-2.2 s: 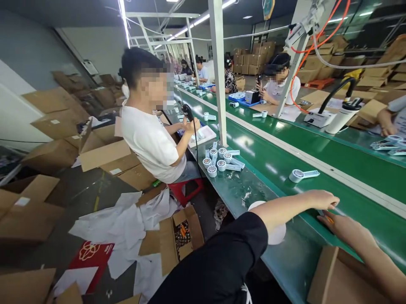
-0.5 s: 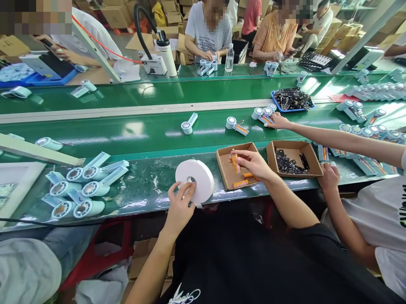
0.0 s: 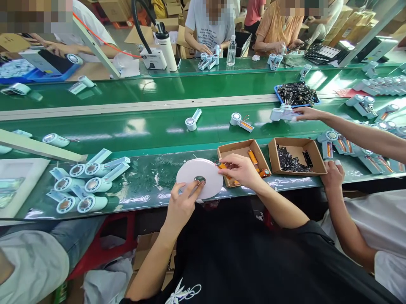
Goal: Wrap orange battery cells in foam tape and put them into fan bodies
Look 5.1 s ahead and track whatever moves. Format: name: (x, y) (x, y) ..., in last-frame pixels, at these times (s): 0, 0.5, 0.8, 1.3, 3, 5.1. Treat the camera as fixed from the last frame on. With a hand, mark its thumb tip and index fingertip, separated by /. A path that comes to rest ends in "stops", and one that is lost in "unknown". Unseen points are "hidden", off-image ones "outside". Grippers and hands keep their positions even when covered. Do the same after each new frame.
white foam tape roll: (199, 179) (211, 176) (200, 177) (188, 188) (180, 185) (185, 168)
orange battery cell: (223, 166) (221, 162) (218, 166) (295, 129) (219, 140) (251, 130)
light blue fan body: (193, 120) (193, 120) (193, 120) (193, 120) (215, 138) (244, 128)
left hand: (190, 194)/(203, 182) (201, 192)/(211, 180) (192, 193)/(204, 181) (191, 202)/(193, 187) (217, 131)/(217, 134) (187, 190)/(181, 175)
right hand: (219, 173)/(218, 162) (221, 168)/(221, 156) (216, 176)/(217, 171) (281, 131)/(286, 123) (218, 142)/(218, 140) (242, 170)/(241, 166)

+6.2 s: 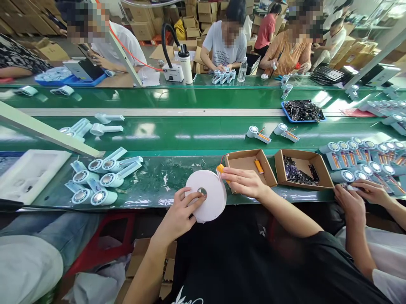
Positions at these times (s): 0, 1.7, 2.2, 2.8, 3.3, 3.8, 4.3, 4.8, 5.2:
white foam tape roll: (205, 195) (186, 181) (186, 181) (186, 181) (186, 181) (185, 181) (189, 177) (193, 176) (206, 184)
orange battery cell: (221, 171) (269, 167) (244, 141) (219, 140) (226, 139) (234, 138) (245, 137) stops
orange battery cell: (247, 177) (247, 177) (247, 177) (247, 177) (247, 177) (247, 177) (247, 177) (246, 176) (238, 172)
light blue fan body: (117, 177) (116, 172) (205, 134) (213, 139) (211, 139) (216, 139) (239, 134) stops
left hand: (189, 209)/(205, 197) (122, 176)/(123, 176) (201, 139)/(205, 141) (213, 137)/(212, 138) (209, 155)/(210, 150) (182, 202)/(185, 181) (191, 190)/(193, 181) (200, 192)/(199, 182) (198, 197)/(207, 187)
right hand: (230, 185)/(226, 190) (268, 168)/(274, 159) (243, 142)/(248, 134) (215, 143)/(216, 139) (215, 145)/(214, 146) (221, 142)/(218, 142) (206, 212)/(213, 217) (245, 178)/(241, 173) (237, 181)/(235, 170)

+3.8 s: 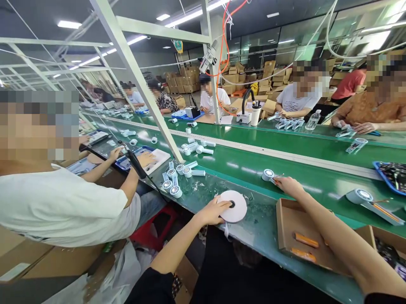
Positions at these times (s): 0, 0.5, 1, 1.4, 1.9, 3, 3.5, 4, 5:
white foam tape roll: (232, 205) (241, 202) (243, 203) (254, 217) (255, 223) (240, 206) stops
orange battery cell: (296, 183) (309, 186) stops
orange battery cell: (306, 240) (306, 240) (302, 233) (295, 221) (290, 225) (351, 243) (371, 251) (322, 199) hidden
light blue fan body: (272, 177) (344, 194) stops
light blue fan body: (204, 149) (204, 149) (204, 149) (204, 149) (204, 149) (204, 149) (226, 157) (247, 163) (268, 176)
left hand: (224, 224)/(232, 205) (238, 216)/(244, 207) (245, 224)/(247, 212) (242, 226)/(254, 221) (240, 231)/(259, 230) (228, 169)/(228, 168) unknown
right hand: (277, 182)/(273, 181) (251, 245)/(255, 257) (302, 236)/(297, 227) (294, 230)/(292, 217) (284, 228)/(302, 235) (354, 239)/(362, 235) (384, 248)/(390, 248) (323, 195)/(324, 189) (270, 186)/(268, 182)

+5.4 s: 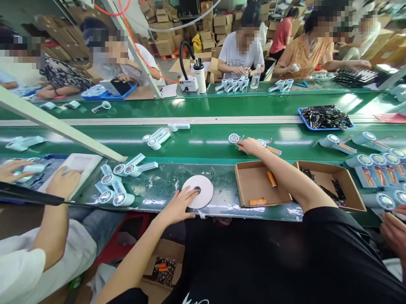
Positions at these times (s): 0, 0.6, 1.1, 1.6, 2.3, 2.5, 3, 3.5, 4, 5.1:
white foam tape roll: (197, 191) (193, 184) (201, 190) (216, 192) (223, 202) (216, 201) (222, 194) (200, 190) stops
orange battery cell: (257, 202) (257, 202) (251, 199) (258, 178) (241, 186) (238, 192) (250, 188) (281, 175) (281, 153) hidden
light blue fan body: (238, 141) (260, 143) stops
light blue fan body: (158, 140) (158, 140) (158, 140) (158, 140) (158, 140) (158, 140) (158, 140) (158, 140) (208, 142) (216, 146)
left hand: (193, 214)/(199, 195) (198, 199)/(196, 187) (209, 205)/(205, 195) (213, 208)/(217, 194) (210, 213)/(225, 205) (205, 211)/(219, 206) (214, 209)/(223, 199) (192, 180)/(195, 173) (207, 150)/(206, 146) (215, 151)/(215, 146)
right hand: (240, 149)/(239, 147) (217, 245)/(217, 241) (243, 204)/(240, 201) (260, 178)/(254, 170) (246, 199)/(245, 198) (243, 201)/(240, 187) (241, 188)/(245, 181) (277, 174)/(289, 162) (280, 156)/(284, 147) (220, 152)/(219, 152)

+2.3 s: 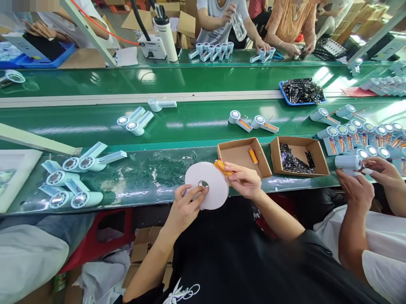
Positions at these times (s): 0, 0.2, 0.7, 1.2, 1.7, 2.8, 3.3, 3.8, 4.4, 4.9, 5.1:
white foam tape roll: (206, 185) (199, 185) (205, 177) (181, 176) (181, 176) (181, 176) (167, 184) (177, 173) (193, 177) (193, 173) (192, 173)
orange battery cell: (223, 167) (220, 174) (232, 168) (263, 152) (264, 128) hidden (225, 131) stops
orange battery cell: (253, 155) (253, 155) (253, 155) (253, 155) (253, 155) (253, 155) (253, 155) (245, 159) (230, 166) (219, 169) (225, 159)
light blue fan body: (139, 124) (139, 124) (139, 124) (139, 124) (184, 125) (194, 127) (217, 130) stops
left hand: (193, 199)/(208, 189) (187, 197)/(202, 190) (197, 194)/(205, 183) (170, 166)/(173, 158) (185, 132)/(183, 128) (193, 133)/(193, 127) (175, 197)/(167, 185) (185, 190)/(178, 176) (182, 190)/(196, 180) (179, 188)/(195, 179) (194, 188)/(199, 176)
right hand: (228, 181)/(228, 180) (226, 183)/(222, 169) (223, 169)/(228, 162) (259, 152)/(270, 138) (262, 132)/(266, 122) (199, 134)/(199, 133) (203, 191)/(198, 174) (242, 158)/(240, 156) (227, 164)/(224, 155) (218, 170)/(216, 157) (224, 164)/(230, 154)

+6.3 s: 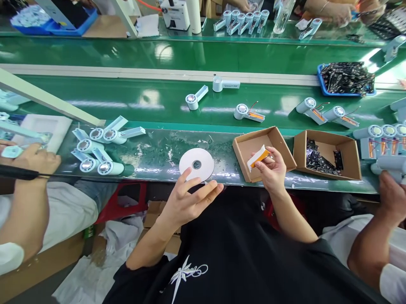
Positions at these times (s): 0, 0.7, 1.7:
light blue fan body: (195, 98) (195, 98) (186, 111)
left hand: (209, 189)/(219, 191) (218, 204)/(227, 214) (184, 123)/(179, 117)

